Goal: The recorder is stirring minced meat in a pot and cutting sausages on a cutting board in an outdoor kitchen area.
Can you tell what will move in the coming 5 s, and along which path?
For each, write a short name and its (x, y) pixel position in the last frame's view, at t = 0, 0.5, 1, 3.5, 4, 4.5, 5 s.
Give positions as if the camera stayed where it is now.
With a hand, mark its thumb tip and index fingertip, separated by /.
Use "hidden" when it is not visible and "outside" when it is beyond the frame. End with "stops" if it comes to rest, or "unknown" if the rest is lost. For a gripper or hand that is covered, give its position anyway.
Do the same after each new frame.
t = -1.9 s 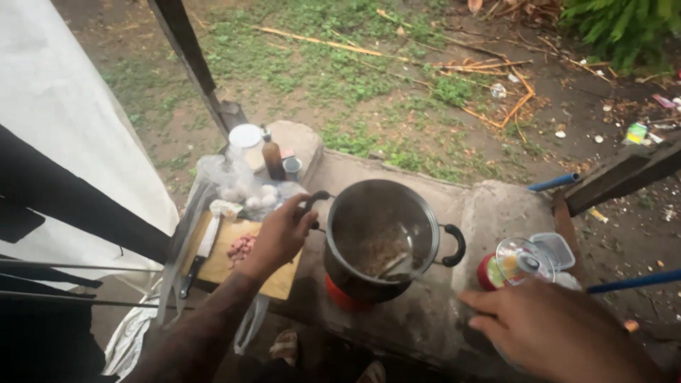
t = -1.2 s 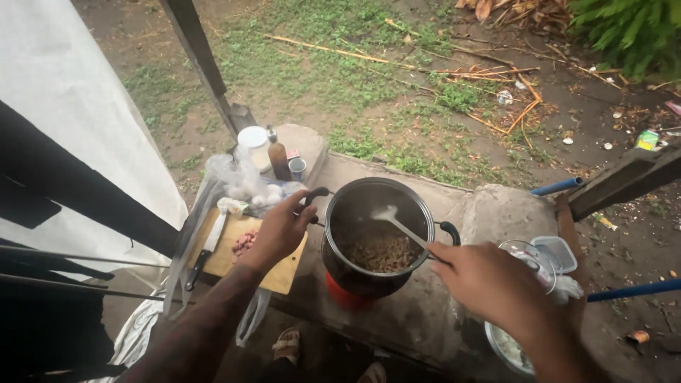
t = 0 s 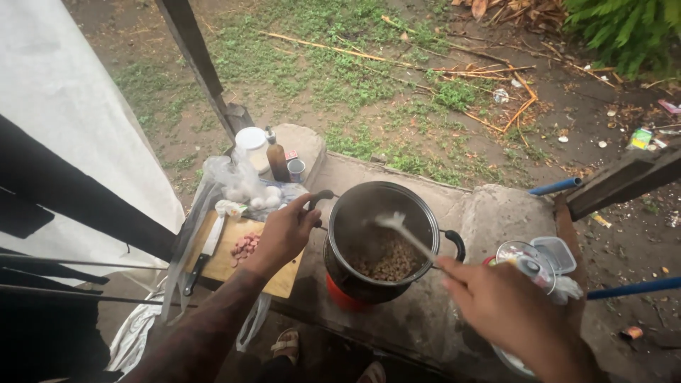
metal slotted spatula: (410, 236) (425, 235) (424, 274) (307, 262) (311, 259) (286, 257) (273, 266)
left hand: (318, 212)/(316, 197) (321, 213)/(321, 196) (319, 215)/(326, 200) (257, 266)/(242, 242) (260, 248)/(247, 234) (262, 242)/(250, 229) (258, 239)/(250, 228)
right hand: (442, 284)/(438, 263) (446, 277)/(444, 257) (461, 316)/(454, 294) (324, 319)/(324, 314) (317, 295)/(316, 295) (293, 285)/(288, 289) (283, 289)/(279, 293)

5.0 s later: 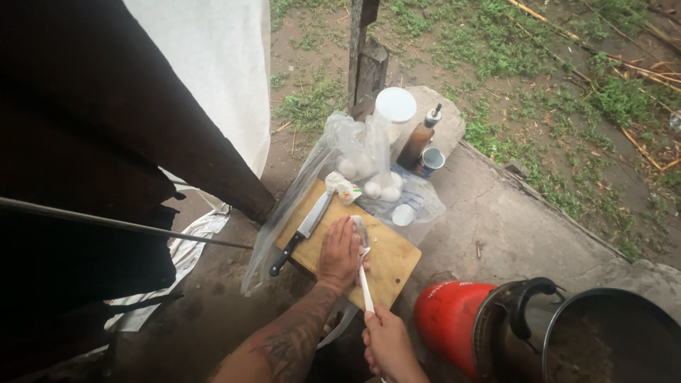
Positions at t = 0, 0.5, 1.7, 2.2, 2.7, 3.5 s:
metal slotted spatula: (363, 277) (365, 280) outside outside (489, 379) (375, 322)
large handful of sausage slices: (359, 247) (362, 248) hidden outside stops
left hand: (356, 238)/(351, 220) (357, 237)/(357, 221) outside (530, 270)/(535, 253) (342, 248)/(344, 241) (361, 251)/(365, 246)
right hand: (369, 313)/(360, 312) (375, 320)/(363, 313) outside outside unknown

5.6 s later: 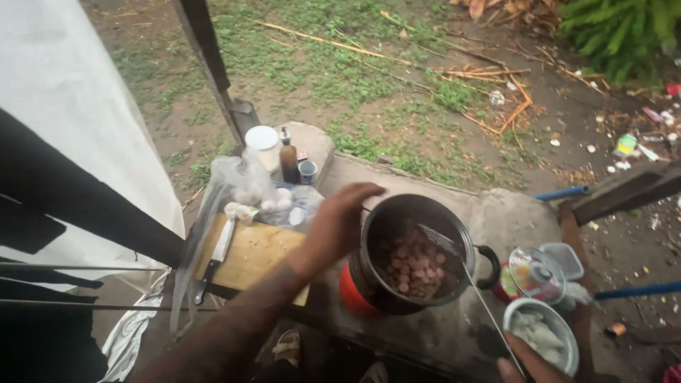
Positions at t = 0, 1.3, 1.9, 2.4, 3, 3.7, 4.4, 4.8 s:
metal slotted spatula: (468, 277) hidden (465, 298) (457, 264) (450, 282) (437, 264) (410, 245) (469, 285)
large handful of sausage slices: (415, 265) (415, 265) (415, 265) (413, 261) (409, 275) (397, 242) (410, 258) (408, 253)
browned minced meat: (421, 289) (421, 289) (408, 279) (401, 279) (402, 264) (417, 276) (407, 271) (411, 264)
left hand: (364, 209)/(383, 192) (345, 209)/(338, 217) (348, 208)/(344, 209) stops
right hand: (505, 363)/(510, 331) (478, 294)/(473, 264) (528, 357)/(504, 325) (482, 300)/(480, 288) (507, 331)/(500, 325) (482, 326)/(468, 299) (454, 291)/(436, 262) (540, 355)/(513, 325)

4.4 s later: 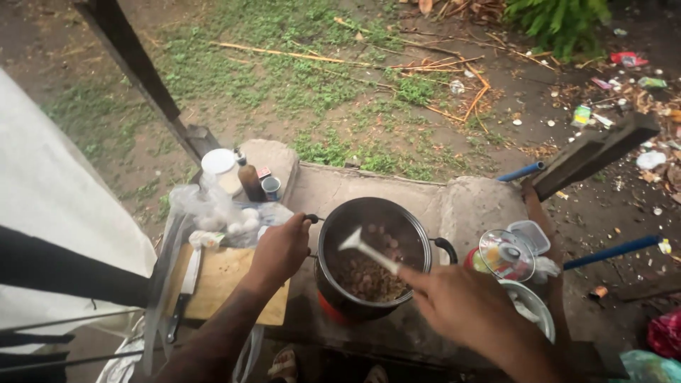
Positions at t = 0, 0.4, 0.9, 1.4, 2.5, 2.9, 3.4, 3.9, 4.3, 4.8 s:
metal slotted spatula: (375, 254) (436, 286) (399, 250) (397, 235) (403, 238) (396, 238) (430, 290) (420, 302) (398, 267) (402, 269)
browned minced meat: (375, 281) (378, 273) (379, 275) (379, 270) (377, 267) (378, 273) (376, 270) (370, 268) stops
right hand: (421, 295)/(402, 268) (507, 347)/(481, 320) (432, 294)/(422, 268) (426, 276)/(418, 255) (435, 282)/(425, 259) (431, 280)/(423, 256) (468, 318)/(472, 314) (487, 348)/(466, 323) (439, 307)/(430, 287) (443, 304)/(432, 281)

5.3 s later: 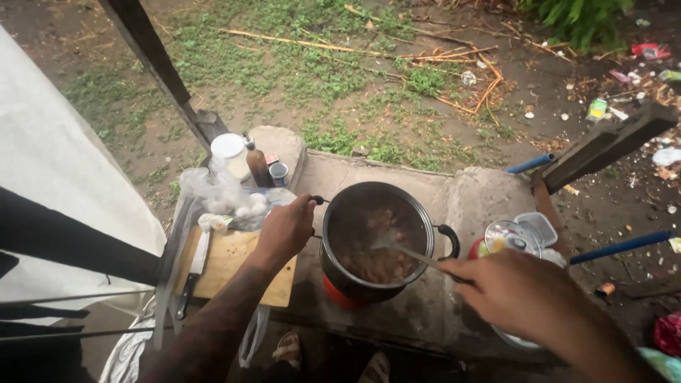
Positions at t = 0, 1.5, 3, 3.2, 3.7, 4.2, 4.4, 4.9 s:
metal slotted spatula: (411, 253) (399, 242) (423, 240) (419, 258) (439, 293) (411, 247) stops
right hand: (456, 290)/(437, 265) (436, 281)/(428, 260) (452, 264)/(458, 273) (458, 299)/(463, 303) (491, 341)/(474, 311) (441, 292)/(432, 265) (449, 296)/(440, 272) (463, 289)/(448, 266)

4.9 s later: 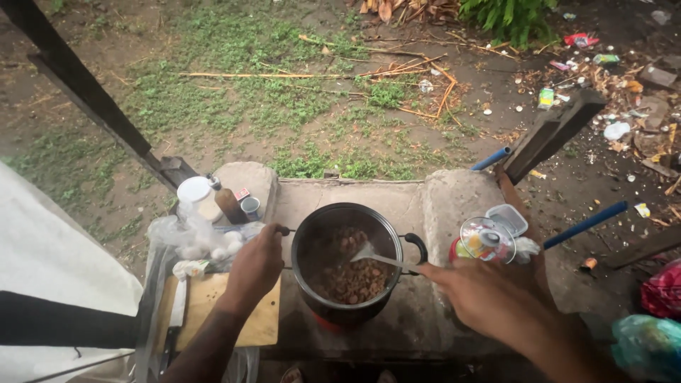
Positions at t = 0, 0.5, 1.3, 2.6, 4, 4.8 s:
metal slotted spatula: (387, 261) (401, 299) (384, 257) (385, 252) (383, 256) (389, 249)
right hand: (438, 290)/(421, 270) (453, 331)/(438, 311) (421, 289)/(410, 270) (432, 287)/(421, 269) (429, 286)/(419, 272) (445, 286)/(433, 266)

